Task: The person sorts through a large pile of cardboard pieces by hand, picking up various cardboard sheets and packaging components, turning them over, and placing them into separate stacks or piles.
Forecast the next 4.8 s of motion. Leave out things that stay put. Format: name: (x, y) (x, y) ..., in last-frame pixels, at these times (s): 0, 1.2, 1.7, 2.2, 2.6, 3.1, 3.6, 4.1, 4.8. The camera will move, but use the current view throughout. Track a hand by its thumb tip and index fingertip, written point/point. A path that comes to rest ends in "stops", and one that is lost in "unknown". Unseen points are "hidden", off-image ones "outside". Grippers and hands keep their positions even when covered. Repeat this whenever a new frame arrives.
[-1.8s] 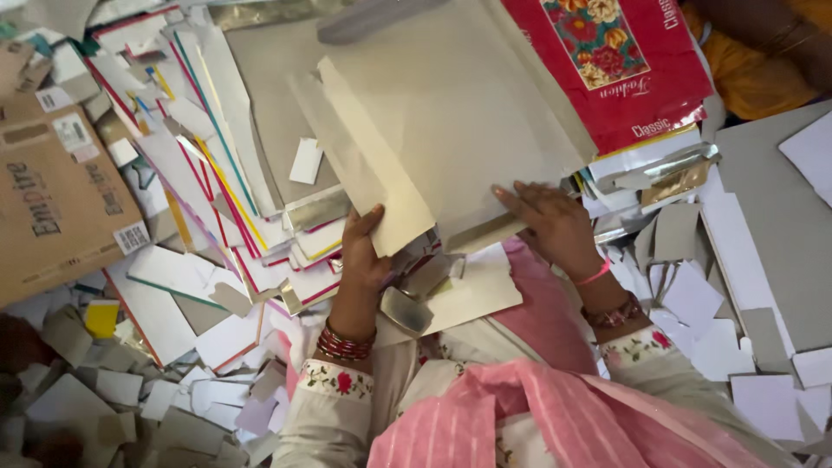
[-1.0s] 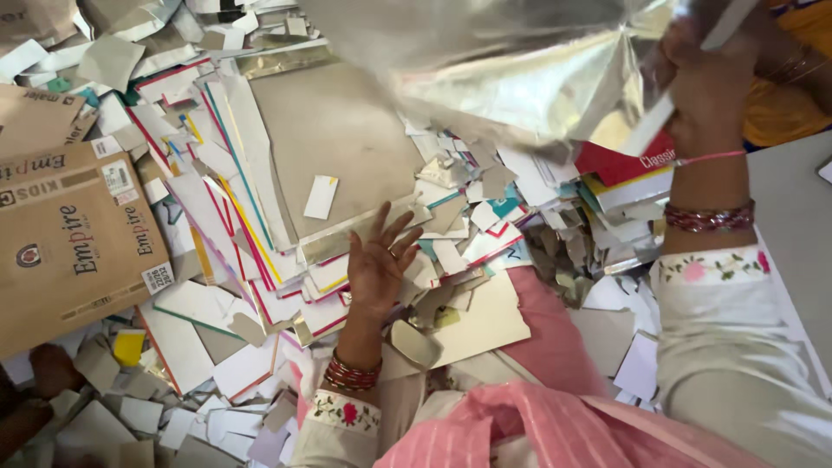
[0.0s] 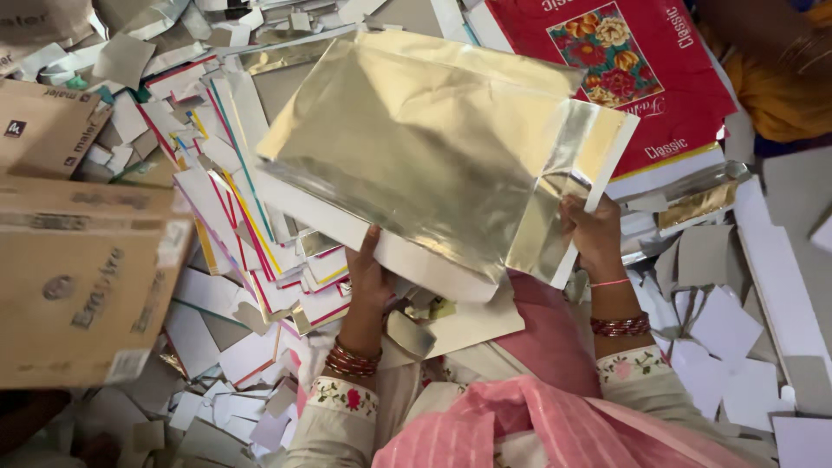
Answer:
gold foil cardboard box blank: (435, 156) (640, 54) (641, 58) (573, 87) stops
gold foil box blank with torn corner: (279, 91) (279, 91) (279, 91) (279, 91) (279, 91) (342, 110) (378, 87) (392, 131) (391, 128)
left hand: (376, 228)/(370, 216) (358, 222)/(355, 197) (363, 220)/(357, 196) (375, 237)/(368, 200) (409, 247)/(382, 198) (416, 249)/(422, 219) (382, 229)/(388, 201) (371, 223)/(372, 202) (415, 231)/(416, 229)
right hand: (567, 202)/(569, 191) (666, 150)/(700, 139) (696, 159)/(730, 165) (494, 203)/(498, 165) (398, 232)/(378, 201) (455, 142)/(459, 130) (491, 144)/(508, 120) (486, 196)/(497, 165) (482, 188)/(496, 161)

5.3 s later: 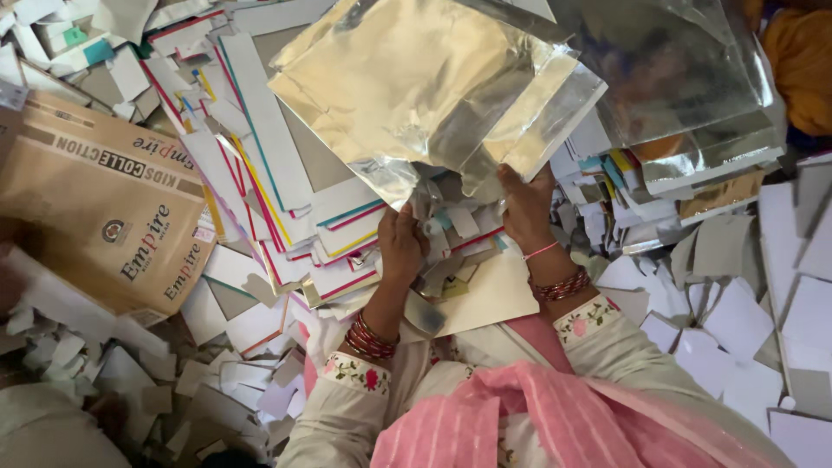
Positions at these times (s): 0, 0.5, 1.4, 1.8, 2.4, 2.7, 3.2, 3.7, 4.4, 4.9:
gold foil box blank with torn corner: (429, 85) (420, 90) (407, 105) (425, 110) (413, 119) (418, 116) (417, 118) (422, 116) (406, 127) (399, 134)
left hand: (405, 205)/(416, 219) (407, 209)/(420, 215) (427, 199)/(426, 213) (434, 202)/(432, 218) (427, 204)/(432, 220) (415, 210)/(413, 225) (425, 209)/(433, 224) (427, 233)/(431, 224) (401, 216)/(405, 214) (322, 217)/(368, 194)
right hand: (501, 166)/(516, 139) (501, 165)/(520, 138) (502, 169)/(572, 131) (446, 225)/(445, 184) (453, 219)/(443, 190) (460, 214)/(442, 205) (473, 198)/(461, 197) (467, 230)/(456, 231) (547, 225)/(557, 219) (540, 173)/(543, 146)

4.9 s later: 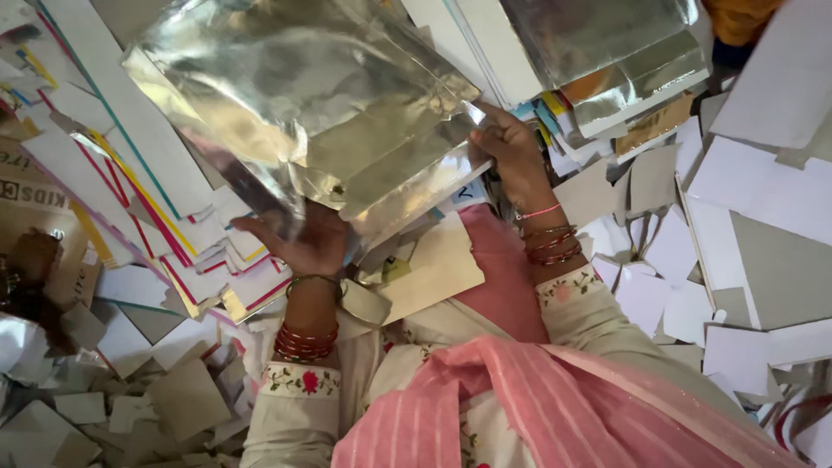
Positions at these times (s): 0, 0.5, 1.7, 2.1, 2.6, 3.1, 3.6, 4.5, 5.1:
gold foil box blank with torn corner: (312, 104) (302, 96) (341, 103) (339, 96) (338, 114) (329, 102) (302, 103) (392, 121) (432, 117)
left hand: (235, 213)/(286, 180) (326, 211)/(324, 192) (356, 230)/(353, 214) (341, 221)/(333, 197) (328, 194)/(335, 194) (307, 191)/(302, 188) (284, 192)/(302, 196) (321, 232)/(327, 195) (208, 220)/(293, 180)
right hand: (473, 133)/(472, 103) (492, 115)/(490, 107) (479, 136)/(473, 130) (468, 128)/(491, 90) (471, 159)/(471, 160) (467, 168)/(463, 158) (487, 163)/(471, 155) (502, 162)/(487, 120) (553, 140)/(545, 84)

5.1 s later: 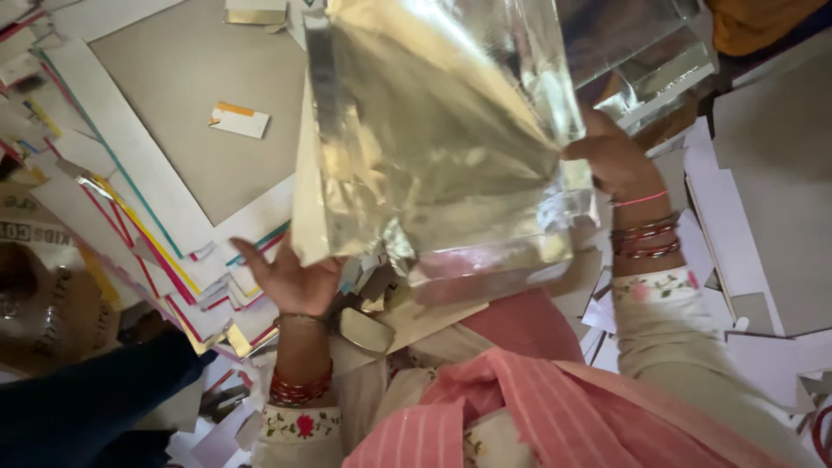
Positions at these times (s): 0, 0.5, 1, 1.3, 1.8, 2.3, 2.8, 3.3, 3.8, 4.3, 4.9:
gold foil box blank with torn corner: (442, 137) (450, 170) (456, 161) (477, 92) (441, 99) (398, 108) (290, 98) (308, 97) (312, 98) (357, 111) (386, 111)
left hand: (232, 243)/(311, 202) (314, 206)/(303, 192) (351, 229)/(303, 183) (379, 236)/(343, 186) (367, 222)/(363, 184) (339, 212)/(311, 186) (342, 202)/(352, 223) (353, 203)/(362, 221) (356, 204)/(361, 212) (440, 241)/(441, 217) (307, 203)/(341, 180)
right hand: (562, 153)/(552, 100) (583, 133)/(572, 110) (562, 89)/(580, 60) (577, 41)/(585, 17) outside (530, 111)/(493, 95) (496, 143)/(509, 108) (456, 184)/(463, 200) (467, 209)/(451, 195) (423, 229)/(398, 187) (494, 150)/(494, 137)

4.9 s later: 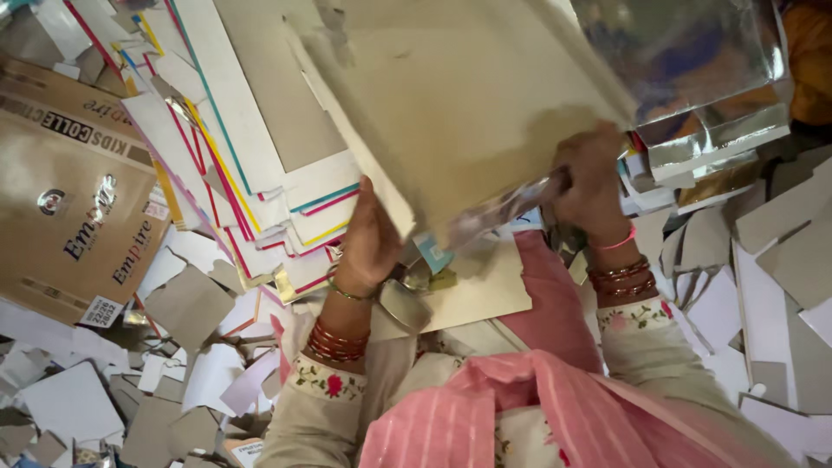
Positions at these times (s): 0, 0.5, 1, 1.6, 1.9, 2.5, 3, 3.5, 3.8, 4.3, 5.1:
gold foil box blank with torn corner: (462, 104) (445, 107) (399, 92) (401, 89) (404, 86) (402, 85) (384, 90) (376, 92) (375, 95) (341, 91) (409, 126)
left hand: (365, 179)/(398, 163) (376, 198)/(359, 152) (386, 207)/(378, 182) (400, 197)/(394, 176) (406, 198)/(393, 171) (408, 191)/(402, 181) (404, 182)/(386, 170) (393, 188)/(390, 178) (394, 187)/(387, 176) (344, 186)/(348, 183) (352, 212)/(385, 184)
right hand: (556, 165)/(562, 152) (534, 195)/(502, 194) (535, 178)/(500, 133) (441, 218)/(446, 180) (452, 205)/(451, 199) (429, 229)/(433, 221) (410, 288)/(419, 286) (400, 248)/(392, 183) (398, 250)/(399, 184) (509, 255)/(489, 232) (529, 186)/(537, 134)

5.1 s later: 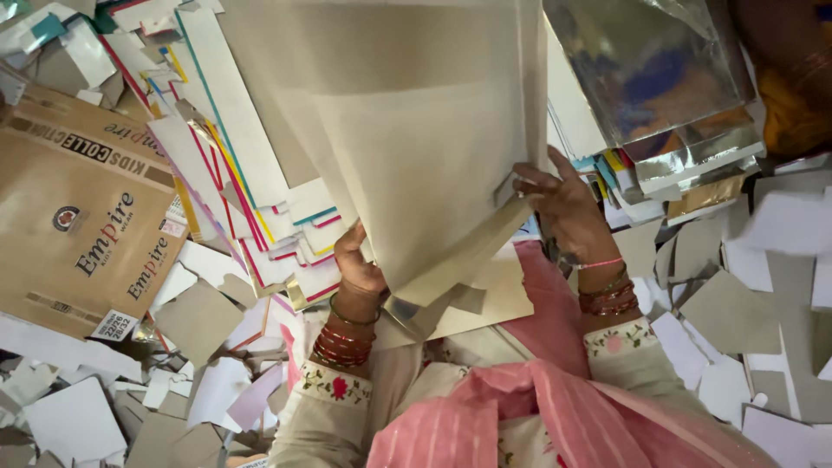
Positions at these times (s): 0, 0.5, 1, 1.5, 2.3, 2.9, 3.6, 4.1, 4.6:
gold foil box blank with torn corner: (416, 143) (410, 147) (412, 153) (441, 149) (471, 152) (432, 137) (476, 131) (523, 110) (620, 102)
left hand: (359, 224)/(392, 198) (365, 232)/(398, 197) (356, 231)/(391, 195) (369, 230)/(398, 202) (379, 210)/(405, 194) (377, 218)/(396, 205) (392, 205)/(412, 198) (402, 193)/(420, 190) (379, 197)/(404, 179)
right hand: (531, 203)/(539, 154) (523, 208)/(521, 187) (528, 174)/(522, 177) (541, 208)/(545, 199) (608, 216)/(611, 207) (556, 181)/(546, 170) (608, 166)/(584, 181) (668, 161)/(642, 159) (784, 136)/(771, 125)

